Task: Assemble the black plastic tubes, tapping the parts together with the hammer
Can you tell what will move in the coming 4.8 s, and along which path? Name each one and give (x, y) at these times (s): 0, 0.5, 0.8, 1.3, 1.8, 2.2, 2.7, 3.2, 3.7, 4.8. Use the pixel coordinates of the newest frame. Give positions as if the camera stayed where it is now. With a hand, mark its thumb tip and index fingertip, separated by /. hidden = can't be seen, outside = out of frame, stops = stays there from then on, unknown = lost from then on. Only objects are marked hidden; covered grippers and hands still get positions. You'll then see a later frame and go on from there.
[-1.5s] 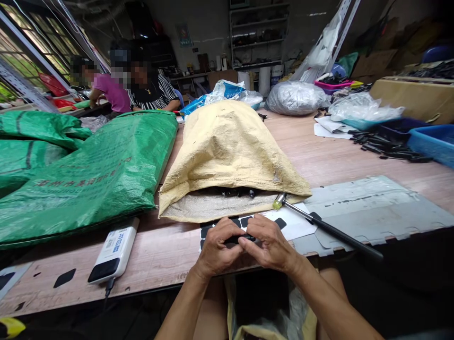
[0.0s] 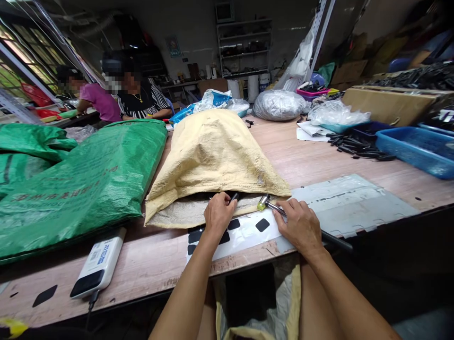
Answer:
small hammer with yellow tip and black handle: (299, 223) (298, 222) (277, 235) (261, 258) (271, 255) (295, 220) (296, 216) stops
black plastic tube: (233, 199) (230, 231) (230, 232) (226, 232) (230, 231) (231, 232) (242, 248) hidden hidden hidden
left hand: (234, 201)/(230, 204) (231, 236)/(229, 231) (230, 237)/(231, 231) (231, 235)/(233, 233) (230, 235)/(232, 229) (228, 237)/(230, 230) (240, 255)/(242, 252) (253, 309)/(254, 293) (204, 193)/(203, 200) (231, 233)/(231, 227)
right hand: (277, 210)/(278, 205) (278, 210)/(278, 208) (259, 224)/(254, 216) (248, 244)/(234, 229) (256, 239)/(244, 224) (274, 208)/(271, 202) stops

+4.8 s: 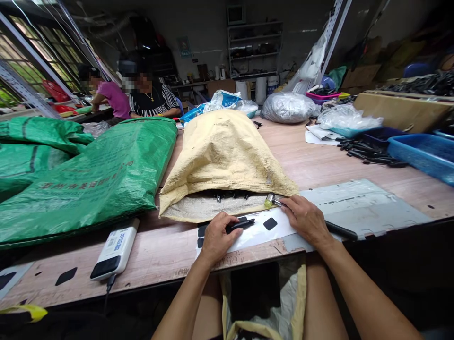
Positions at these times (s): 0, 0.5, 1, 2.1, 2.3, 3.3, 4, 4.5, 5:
small hammer with yellow tip and black handle: (306, 217) (279, 243) (286, 246) (304, 209) (304, 209) (304, 210) (305, 209) (304, 211) (302, 213)
left hand: (240, 229)/(240, 223) (240, 230)/(241, 227) (240, 230)/(241, 224) (242, 230)/(242, 225) (240, 226)/(242, 225) (268, 295)/(269, 293) (219, 195)/(217, 197) (243, 233)/(243, 226) (241, 231)/(241, 225)
right hand: (284, 206)/(280, 201) (259, 232)/(247, 220) (265, 232)/(253, 220) (283, 203)/(278, 198) (283, 203)/(280, 199) (283, 203)/(280, 199) (283, 203)/(280, 199) (283, 203)/(279, 199) (280, 207)/(272, 198)

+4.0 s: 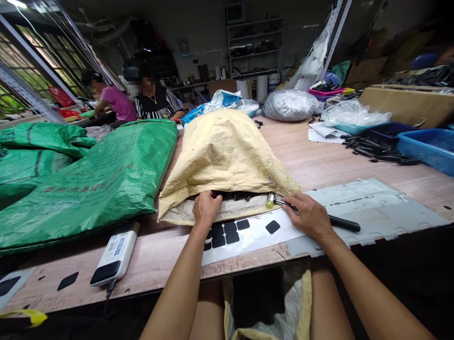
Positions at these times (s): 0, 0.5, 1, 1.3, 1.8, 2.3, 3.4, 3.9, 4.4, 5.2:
small hammer with yellow tip and black handle: (309, 212) (308, 213) (306, 216) (285, 244) (288, 247) (309, 214) stops
left hand: (220, 197)/(217, 199) (244, 237)/(245, 230) (243, 235)/(242, 228) (242, 235)/(242, 231) (241, 235)/(242, 229) (238, 235)/(239, 230) (240, 238)/(238, 231) unknown
right hand: (286, 205)/(283, 201) (286, 205)/(282, 200) (282, 210)/(274, 201) (262, 234)/(248, 223) (265, 235)/(253, 224) (286, 207)/(279, 202) stops

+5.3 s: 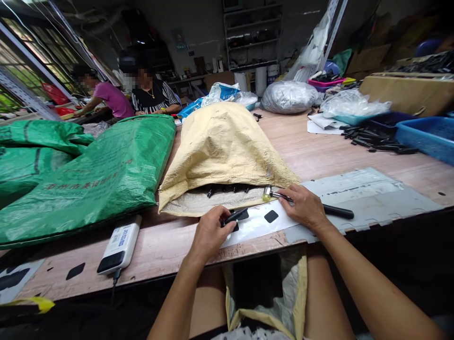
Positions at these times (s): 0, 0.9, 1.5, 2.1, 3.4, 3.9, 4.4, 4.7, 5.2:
small hammer with yellow tip and black handle: (304, 203) (302, 204) (280, 234) (302, 209) (298, 203) stops
black plastic tube: (233, 216) (240, 221) (237, 221) (239, 222) (239, 214) (279, 292) hidden hidden hidden
left hand: (231, 223)/(229, 220) (240, 225)/(237, 220) (240, 225)/(239, 220) (237, 228)/(237, 218) (233, 214)/(233, 223) (269, 285)/(271, 287) (274, 273)/(270, 281) (213, 190)/(212, 192) (232, 222)/(230, 219)
right hand: (282, 198)/(278, 193) (279, 199)/(272, 192) (258, 223)/(247, 214) (279, 198)/(272, 192) stops

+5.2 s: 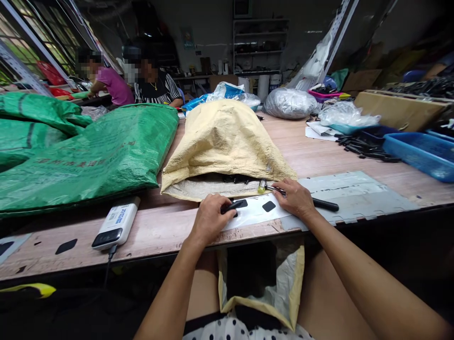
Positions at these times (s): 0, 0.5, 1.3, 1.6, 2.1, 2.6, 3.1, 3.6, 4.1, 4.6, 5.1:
small hammer with yellow tip and black handle: (294, 195) (294, 196) (269, 229) (279, 228) (290, 196) (291, 197) stops
black plastic tube: (232, 206) (233, 212) (230, 213) (232, 213) (233, 214) (233, 213) (261, 273) hidden hidden hidden hidden
left hand: (232, 208)/(230, 205) (237, 216)/(236, 210) (237, 218)/(235, 214) (236, 218)/(236, 212) (232, 220)/(234, 212) (236, 217)/(236, 212) (260, 279)/(262, 267) (270, 265)/(267, 266) (235, 173)/(230, 175) (235, 219)/(234, 216) (237, 220)/(238, 214)
right hand: (275, 191)/(273, 187) (278, 189)/(273, 186) (251, 218)/(239, 209) (258, 217)/(246, 207) (273, 190)/(267, 186) (273, 192)/(269, 187) (273, 192)/(270, 188) (273, 191)/(269, 189) (272, 192)/(269, 189) (273, 191)/(269, 189) (275, 188)/(268, 183)

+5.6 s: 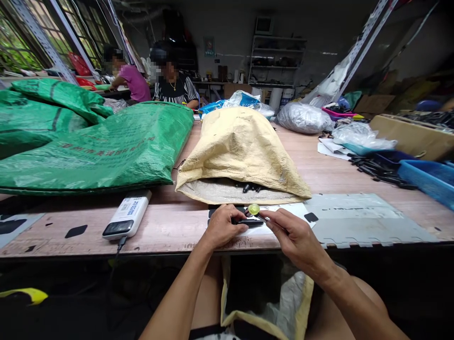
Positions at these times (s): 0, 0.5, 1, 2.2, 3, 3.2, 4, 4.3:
small hammer with yellow tip and black handle: (294, 235) (290, 243) (301, 239) (304, 219) (305, 218) (304, 218) (304, 219) (303, 229)
black plastic tube: (247, 222) (245, 222) (248, 222) (278, 288) hidden hidden hidden hidden
left hand: (246, 227)/(247, 221) (245, 229)/(245, 224) (244, 227)/(247, 221) (269, 286)/(274, 281) (307, 218)/(303, 217) (248, 185)/(243, 185) (245, 223)/(244, 217) (244, 225)/(243, 218)
right hand: (270, 223)/(258, 213) (267, 227)/(255, 218) (276, 221)/(266, 213) (284, 207)/(280, 202) (283, 207)/(280, 203) (283, 206)/(280, 202) (285, 206)/(278, 200) (279, 212)/(270, 201)

